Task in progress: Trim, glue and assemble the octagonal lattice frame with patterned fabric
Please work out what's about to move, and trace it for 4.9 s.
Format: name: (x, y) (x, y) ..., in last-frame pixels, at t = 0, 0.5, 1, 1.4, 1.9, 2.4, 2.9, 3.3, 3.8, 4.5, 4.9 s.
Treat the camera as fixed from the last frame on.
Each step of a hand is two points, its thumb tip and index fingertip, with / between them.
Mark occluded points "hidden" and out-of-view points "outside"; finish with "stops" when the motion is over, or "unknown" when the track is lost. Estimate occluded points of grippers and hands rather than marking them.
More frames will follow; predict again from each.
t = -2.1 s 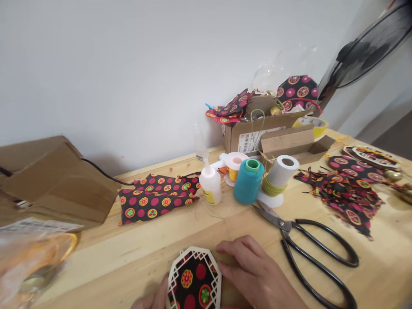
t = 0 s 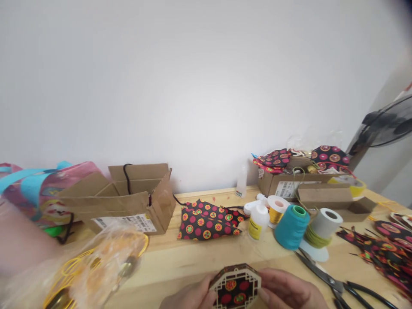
octagonal lattice frame with patterned fabric: hidden (227, 280) (220, 276) (219, 274) (224, 269) (214, 269) (211, 284) (220, 291) (219, 294) (216, 284) (217, 284)

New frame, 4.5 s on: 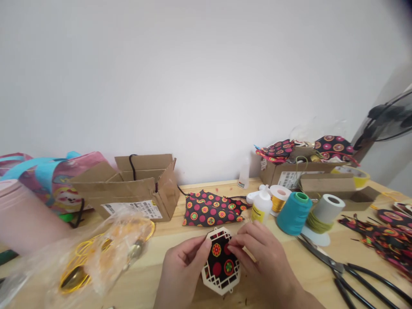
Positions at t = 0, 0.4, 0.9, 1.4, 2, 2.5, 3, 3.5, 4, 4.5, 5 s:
octagonal lattice frame with patterned fabric: (221, 261) (221, 260) (214, 253) (220, 255) (213, 244) (221, 234) (221, 235) (221, 234) (222, 242) (229, 264) (231, 276)
left hand: (215, 239)/(216, 231) (215, 238)/(216, 230) (205, 236)/(208, 231) (209, 235)/(210, 227) (196, 229)/(200, 222) (222, 242)/(228, 262) (225, 243)/(233, 268) (224, 248)/(228, 271) (222, 247)/(229, 260) (222, 243)/(233, 253) (224, 246)/(235, 260)
right hand: (234, 241)/(232, 248) (243, 236)/(241, 247) (241, 242)/(238, 246) (244, 235)/(241, 246) (229, 245)/(229, 247) (228, 241)/(238, 259) (226, 242)/(237, 261) (229, 239)/(237, 261) (235, 234)/(236, 258) (235, 234)/(235, 255) (236, 230)/(233, 256)

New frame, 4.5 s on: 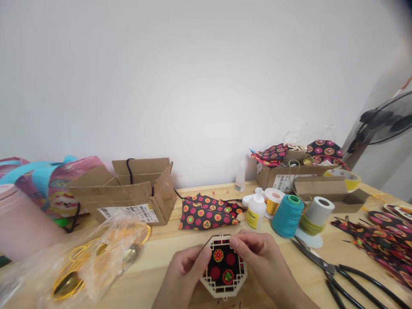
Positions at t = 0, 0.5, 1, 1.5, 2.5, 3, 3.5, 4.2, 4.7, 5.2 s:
octagonal lattice frame with patterned fabric: (223, 266) (224, 278) (222, 274) (184, 240) (213, 257) (216, 255) (213, 258) (213, 270) (214, 275) (221, 276)
left hand: (216, 246)/(226, 256) (218, 249)/(229, 263) (200, 235)/(212, 253) (198, 242)/(194, 255) (215, 246)/(222, 246) (218, 249)/(223, 254) (218, 257)/(216, 249) (207, 250)/(216, 268) (210, 251)/(221, 270) (211, 246)/(227, 260)
right hand: (228, 236)/(229, 257) (230, 232)/(227, 259) (229, 233)/(240, 261) (234, 227)/(241, 259) (228, 245)/(224, 240) (242, 235)/(242, 246) unknown

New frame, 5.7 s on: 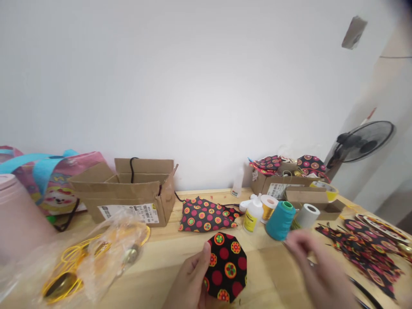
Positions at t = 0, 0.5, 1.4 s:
octagonal lattice frame with patterned fabric: (225, 267) (223, 265) (203, 293)
left hand: (215, 240)/(223, 246) (204, 237)/(220, 240) (183, 224)/(189, 231)
right hand: (292, 242)/(289, 249) (276, 262)/(270, 268) (207, 291)/(203, 267)

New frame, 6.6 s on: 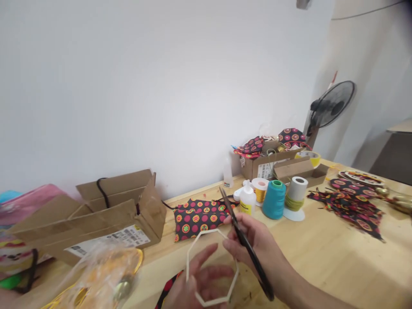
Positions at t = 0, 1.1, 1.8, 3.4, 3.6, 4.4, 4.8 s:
black-handled scissors: (245, 241) (232, 252) (245, 259) (253, 254) (251, 250) (253, 253) (253, 247)
thin octagonal wooden ring: (212, 267) (196, 267) (191, 264) hidden (200, 262) (199, 263) (206, 267)
right hand: (221, 250)/(223, 230) (214, 247)/(213, 232) (243, 281)/(233, 255) (249, 268)/(243, 250) (245, 264)/(241, 250) (246, 266)/(241, 248) (249, 260)/(243, 245)

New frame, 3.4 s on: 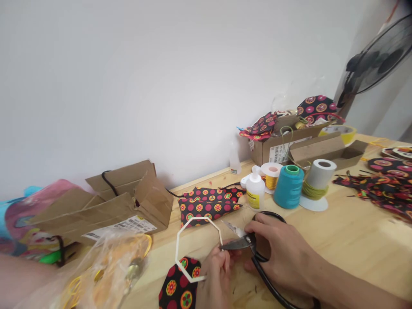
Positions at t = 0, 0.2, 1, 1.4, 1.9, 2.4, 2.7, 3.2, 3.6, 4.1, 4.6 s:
black-handled scissors: (257, 247) (255, 244) (258, 246) (258, 240) (260, 240) (260, 241) (259, 249) (259, 244) (261, 245) (260, 246) (263, 236)
thin octagonal wooden ring: hidden (199, 254) (198, 256) (205, 260) (207, 261) (203, 254) (200, 253) (201, 254) (199, 254) (196, 253) (206, 256)
right hand: (253, 262)/(247, 243) (249, 258)/(245, 243) (250, 260)/(244, 240) (252, 254)/(247, 238) (259, 255)/(248, 238) (252, 255)/(247, 235) (262, 263)/(247, 247) (263, 257)/(247, 240) (266, 255)/(248, 238) (264, 256)/(248, 239) (257, 244)/(246, 225)

